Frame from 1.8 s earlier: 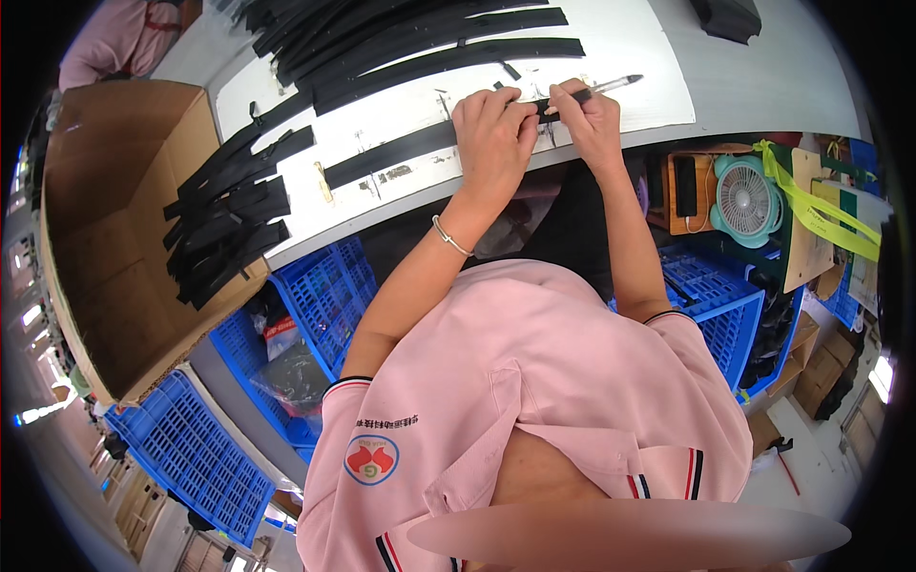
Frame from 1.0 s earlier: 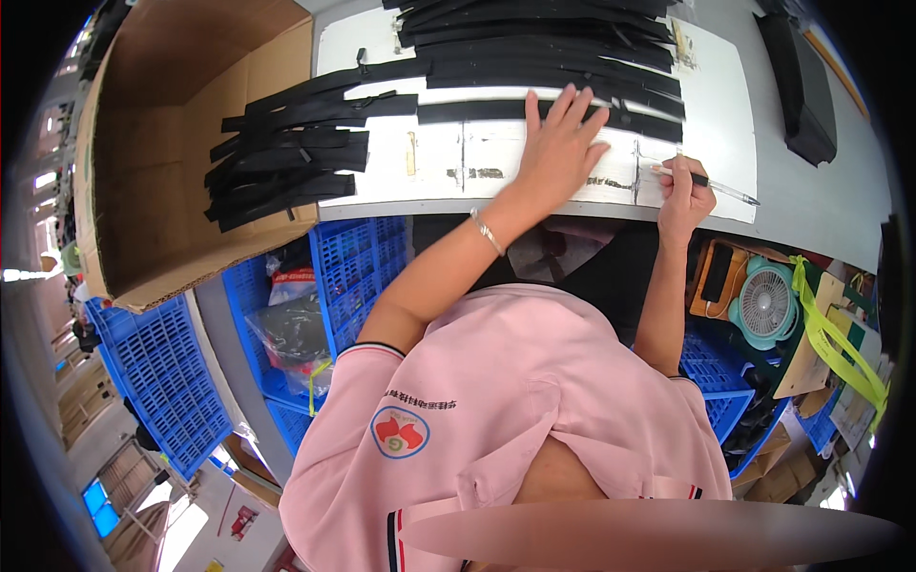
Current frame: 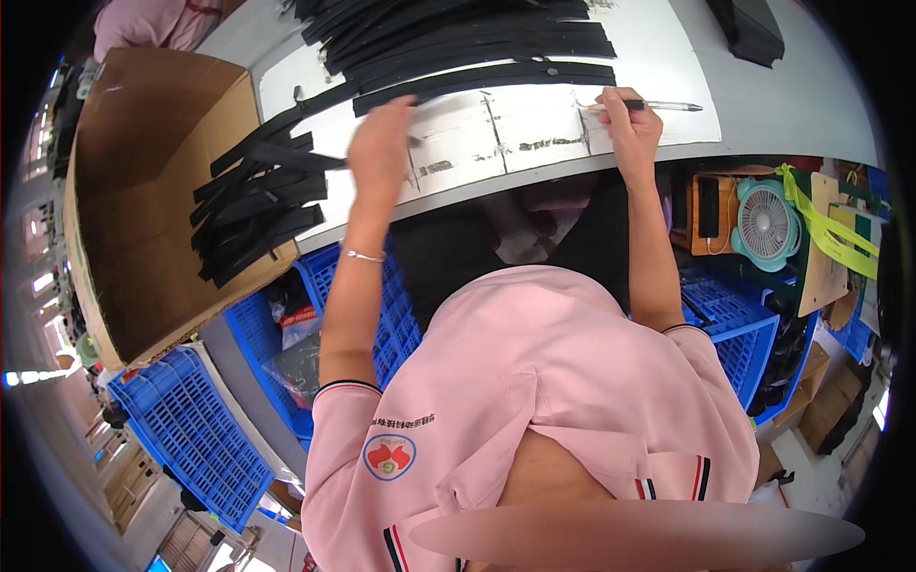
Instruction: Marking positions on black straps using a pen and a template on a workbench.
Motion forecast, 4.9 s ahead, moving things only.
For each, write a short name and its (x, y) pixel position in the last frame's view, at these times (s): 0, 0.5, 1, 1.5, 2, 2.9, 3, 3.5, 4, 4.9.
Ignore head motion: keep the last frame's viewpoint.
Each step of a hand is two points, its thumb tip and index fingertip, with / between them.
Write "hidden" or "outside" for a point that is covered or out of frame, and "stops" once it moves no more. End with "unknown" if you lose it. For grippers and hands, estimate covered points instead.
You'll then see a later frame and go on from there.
pen with black grip: (647, 104) (590, 176) (633, 173) (570, 140) (463, 117) (454, 124) (466, 121) (556, 103) (544, 110) (641, 94)
black zipper strap: (336, 163) (458, 138) (492, 133) stops
left hand: (405, 115)/(409, 104) (539, 127)/(535, 106) (445, 176)/(427, 148) (437, 182)/(408, 156) (443, 179)/(414, 154) (443, 179)/(413, 154) (443, 181)/(413, 155) (456, 178)/(425, 147) (500, 166)/(488, 137) (491, 166)/(480, 139)
right hand: (605, 91)/(596, 99) (572, 147)/(571, 122) (622, 139)/(619, 118) (520, 125)/(515, 119) (424, 133)/(428, 135) (420, 151)/(431, 155) (431, 145)/(435, 151) (514, 103)/(513, 112) (505, 111)/(506, 115) (601, 90)/(591, 97)

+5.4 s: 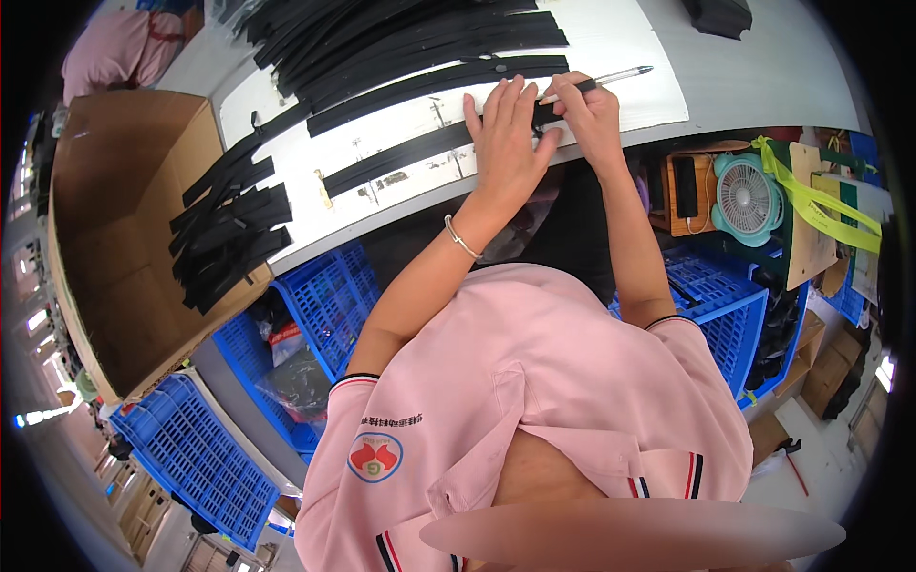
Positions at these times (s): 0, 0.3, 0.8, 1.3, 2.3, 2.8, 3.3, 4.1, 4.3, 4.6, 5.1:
pen with black grip: (595, 82) (590, 88) (581, 91) (588, 94) (549, 101) (564, 105) (567, 161) (565, 167) (565, 163) (564, 159) (599, 154)
black zipper strap: (240, 147) (240, 147) (240, 147) (240, 147) (239, 148) (368, 164) (433, 143) (433, 143) (433, 143) (437, 134) (455, 131)
large pile of black zipper straps: (404, 31) (404, 31) (404, 31) (404, 31) (404, 31) (404, 31) (404, 31) outside outside (362, 23) (362, 23)
left hand: (549, 132)/(534, 89) (529, 131)/(524, 112) (527, 120)/(521, 114) (529, 121)/(523, 117) (271, 121)/(264, 115) (450, 140)/(444, 118) (483, 117)/(473, 92) outside (412, 28)/outside (457, 173)/(429, 128) (410, 194)/(369, 167)
right hand: (555, 80)/(546, 92) (549, 84)/(542, 95) (542, 88)/(541, 95) (549, 90)/(545, 99) (509, 108)/(528, 68) (538, 70)/(547, 58) (549, 135)/(554, 114) (554, 143)/(555, 124) (552, 138)/(554, 115) (553, 132)/(554, 115) (581, 126)/(581, 112)

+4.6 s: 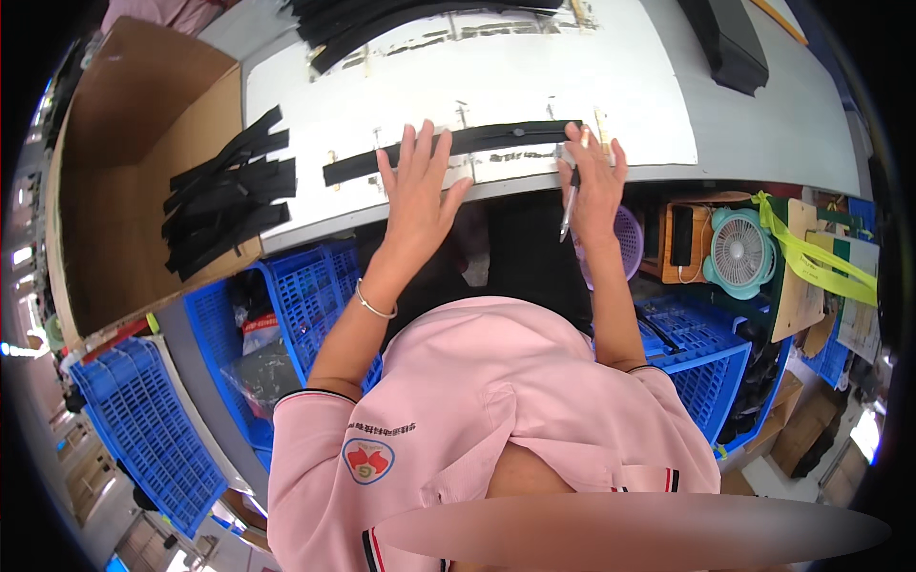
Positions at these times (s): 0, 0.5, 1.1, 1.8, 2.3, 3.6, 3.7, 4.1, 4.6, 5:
pen with black grip: (572, 186) (606, 186) (441, 123) (433, 126) (444, 125) (520, 118) (515, 118) (525, 116) (596, 109) (614, 109)
left hand: (467, 183)/(448, 133) (416, 197)/(382, 161) (424, 199)/(387, 162) (426, 199)/(381, 162) (423, 197)/(379, 163) (466, 159)/(465, 149) (466, 158)/(465, 149) (464, 159)/(465, 149) (449, 162)/(450, 151) (543, 140)/(541, 130)
right hand: (565, 160)/(570, 142) (593, 157)/(596, 143) (397, 139)/(398, 140) (399, 147)/(406, 154) (405, 152)/(405, 156) (480, 129)/(483, 133) (479, 133)/(480, 136) (486, 138)/(487, 145) (562, 114)/(557, 121) (574, 111)/(566, 116)

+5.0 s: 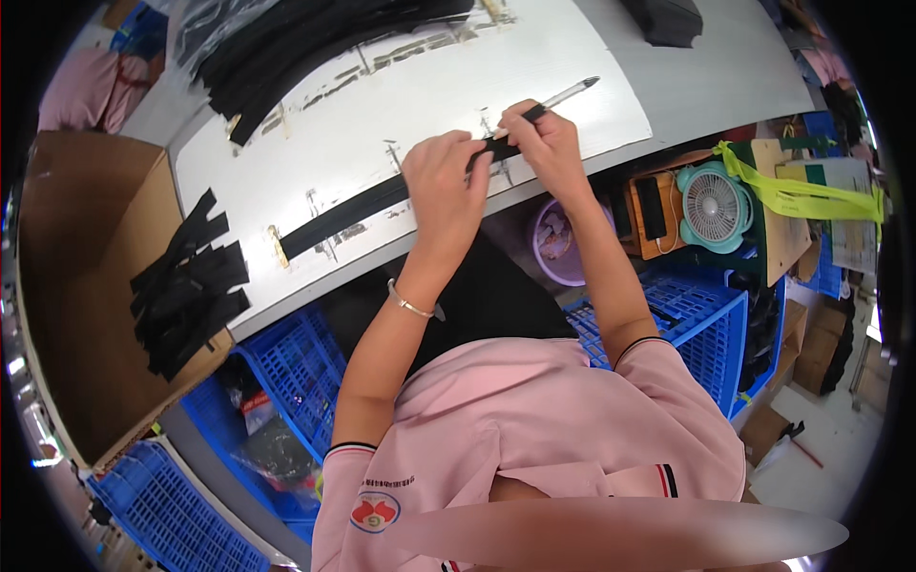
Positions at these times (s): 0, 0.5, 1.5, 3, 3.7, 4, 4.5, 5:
pen with black grip: (547, 104) (534, 115) (536, 128) (520, 120) (474, 204) (492, 225) (559, 191) (563, 182)
black zipper strap: hidden hidden hidden (190, 286) (328, 221) (359, 207) (389, 194) (392, 187)
left hand: (481, 159)/(475, 149) (483, 162)/(479, 153) (452, 206)/(441, 169) (211, 272)/(206, 266) (415, 178)/(416, 167) (407, 199)/(409, 174) (393, 241)/(368, 206) (292, 263)/(246, 249)
right hand: (505, 118)/(498, 125) (497, 126)/(496, 131) (498, 140)/(495, 150) (487, 131)/(487, 135) (464, 187)/(460, 163) (486, 205)/(475, 174) (540, 163)/(538, 140) (543, 159)/(541, 139)

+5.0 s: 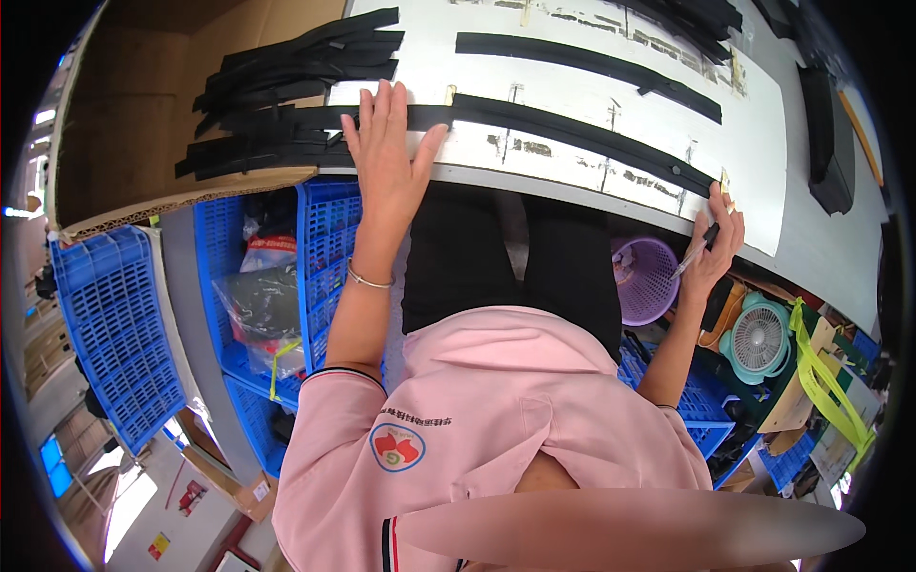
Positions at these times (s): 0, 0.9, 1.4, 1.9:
pen with black grip: (704, 240) (705, 243) (669, 162) (583, 113)
black zipper strap: (336, 117) (303, 125) stops
left hand: (442, 131)/(405, 86) (509, 172)/(487, 118) (514, 170)/(490, 120) unknown
right hand: (701, 211)/(712, 196) (704, 212)/(713, 198) (639, 132)/(624, 113) (531, 104)/(532, 116)

